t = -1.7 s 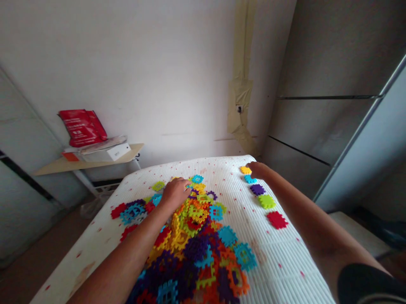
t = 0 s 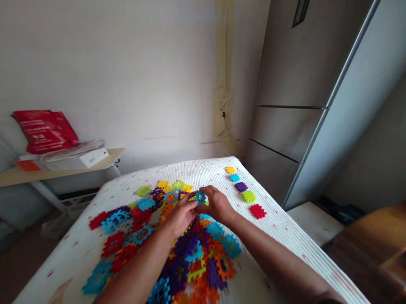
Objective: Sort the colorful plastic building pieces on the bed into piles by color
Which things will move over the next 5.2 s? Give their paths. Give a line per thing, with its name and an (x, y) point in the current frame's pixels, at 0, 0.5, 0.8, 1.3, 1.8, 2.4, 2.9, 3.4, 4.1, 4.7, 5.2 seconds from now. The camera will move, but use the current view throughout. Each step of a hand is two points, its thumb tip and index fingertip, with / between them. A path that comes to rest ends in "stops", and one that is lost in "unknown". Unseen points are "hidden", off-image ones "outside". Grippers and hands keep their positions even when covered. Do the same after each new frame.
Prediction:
light blue window piece: (200, 198) (222, 178) (221, 179) (219, 180) (224, 180) stops
solid light blue square piece: (146, 203) (146, 203) (146, 203) (146, 203) (147, 205) (151, 208) (180, 221) (189, 228) (233, 175) stops
left hand: (199, 203)/(198, 194) (155, 220)/(156, 214) (134, 235)/(135, 229) (143, 224)/(145, 219) (144, 207)/(141, 207) (146, 207)/(146, 207) (168, 220)/(171, 222) (181, 224)/(186, 227) (133, 256)/(134, 251) (134, 253)/(135, 249) (156, 206)/(158, 201)
right hand: (199, 207)/(198, 192) (226, 183)/(220, 176) (226, 184)/(220, 178) (222, 182)/(217, 178) (217, 206)/(215, 206) (217, 205)/(216, 206) (207, 212)/(204, 203) (194, 243)/(182, 222) (237, 179)/(231, 172) (238, 180)/(232, 174) (220, 198)/(214, 192)

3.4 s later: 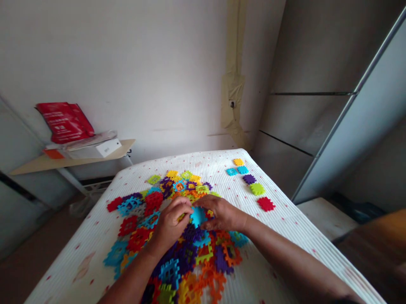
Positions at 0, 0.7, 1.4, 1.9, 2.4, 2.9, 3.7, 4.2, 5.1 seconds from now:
solid light blue square piece: (197, 216) (241, 167) stops
light blue frame piece: (180, 186) (180, 186) (180, 186) (180, 186) (179, 186) (185, 196) (204, 197) (219, 173) (219, 174)
left hand: (189, 212)/(194, 214) (145, 237)/(147, 233) (146, 235)/(147, 231) (165, 194)/(167, 189) (175, 186)/(176, 186) (176, 196)/(179, 196) (186, 203)/(192, 199) (148, 227)/(150, 223) (143, 227)/(146, 225)
right hand: (201, 230)/(190, 210) (245, 171)/(239, 164) (246, 172)/(239, 167) (227, 189)/(221, 183) (223, 197)/(224, 199) (222, 198)/(219, 198) (209, 205)/(202, 190) (221, 179)/(219, 169) (217, 186)/(214, 183)

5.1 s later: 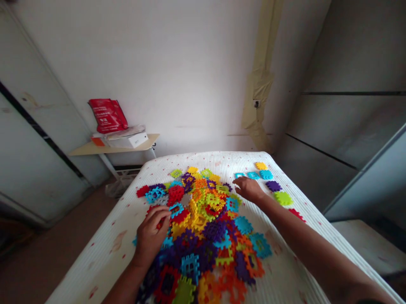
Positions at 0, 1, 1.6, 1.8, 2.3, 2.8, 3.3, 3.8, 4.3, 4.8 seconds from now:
light blue frame piece: (157, 193) (156, 193) (181, 199) (197, 211) (200, 215) (202, 216) (207, 217) (224, 196) (240, 175) (240, 176)
light blue frame piece: (151, 198) hidden (178, 205) (193, 217) (197, 222) (198, 221) (207, 226) (201, 215) stops
left hand: (168, 217)/(171, 216) (154, 195)/(150, 195) (178, 205)/(175, 205) (187, 219)/(190, 221) (190, 230)/(194, 229) (199, 224)/(199, 225) (205, 229)/(208, 226) (200, 226)/(206, 216) (196, 223)/(200, 220) (196, 222)/(200, 217)
right hand: (238, 188)/(235, 185) (244, 202)/(241, 203) (244, 201)/(242, 203) (244, 202)/(242, 203) (244, 202)/(241, 203) (227, 216)/(224, 204) (215, 234)/(206, 216) (229, 203)/(221, 187) (243, 181)/(240, 172) (244, 181)/(239, 173)

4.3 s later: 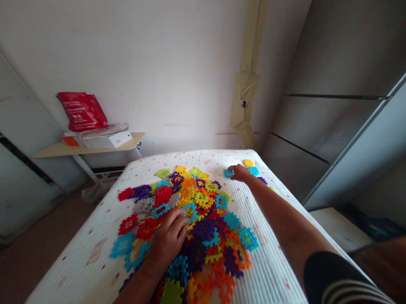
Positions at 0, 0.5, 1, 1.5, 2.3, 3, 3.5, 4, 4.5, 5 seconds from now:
light blue frame piece: (190, 212) (188, 212) (185, 210) (190, 218) (224, 166) (228, 173) stops
left hand: (184, 223)/(189, 220) (185, 223)/(189, 217) (184, 220)/(186, 217) (189, 225)/(187, 225) (185, 223)/(189, 219) (185, 223)/(188, 219) (184, 223)/(188, 219) (165, 217)/(168, 212) (128, 228)/(126, 222) (133, 230)/(134, 220)
right hand: (232, 178)/(228, 170) (232, 178)/(227, 171) (212, 193)/(204, 186) (198, 225)/(188, 213) (227, 173)/(223, 162) (233, 178)/(227, 170) (231, 179)/(225, 169) (211, 187)/(210, 183) (205, 203)/(204, 193) (195, 226)/(187, 221)

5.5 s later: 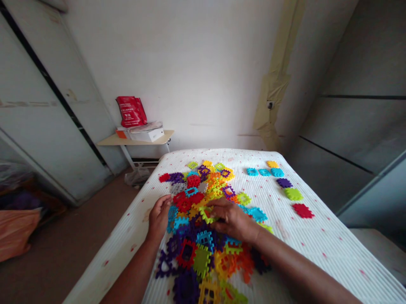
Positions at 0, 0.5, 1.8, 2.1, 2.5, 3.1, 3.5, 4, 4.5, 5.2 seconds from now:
solid lime green square piece: (202, 260) (202, 260) (204, 252) (205, 250) (215, 207) (223, 210) (280, 185) (292, 190) (290, 190) (294, 192)
left hand: (170, 201)/(170, 196) (169, 201)/(169, 196) (204, 268)/(202, 274) (201, 264)/(199, 266) (212, 215)/(208, 214) (222, 220)/(217, 221) (202, 214)/(199, 210) (188, 208)/(185, 205) (190, 211)/(188, 208) (208, 223)/(213, 221)
right hand: (213, 225)/(210, 220) (238, 204)/(235, 200) (258, 211)/(255, 210) (258, 211)/(255, 211) (259, 211)/(256, 206) (224, 224)/(221, 201) (280, 195)/(273, 181) (295, 196)/(288, 186) (292, 195)/(284, 182) (256, 205)/(254, 206)

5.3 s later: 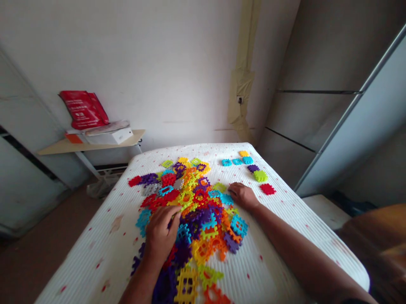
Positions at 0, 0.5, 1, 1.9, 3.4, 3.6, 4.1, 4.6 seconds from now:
lime green frame piece: (181, 210) (176, 202) (190, 214) (233, 177) (243, 178) (243, 179) (239, 179) (215, 198)
left hand: (178, 215)/(182, 210) (171, 209)/(166, 203) (179, 216)/(180, 215) stops
right hand: (230, 192)/(228, 193) (231, 192)/(229, 193) (208, 213)/(205, 201) (235, 186)/(229, 173) (246, 182)/(241, 177) (246, 182)/(242, 177) (241, 185)/(235, 175) (228, 190)/(216, 184)

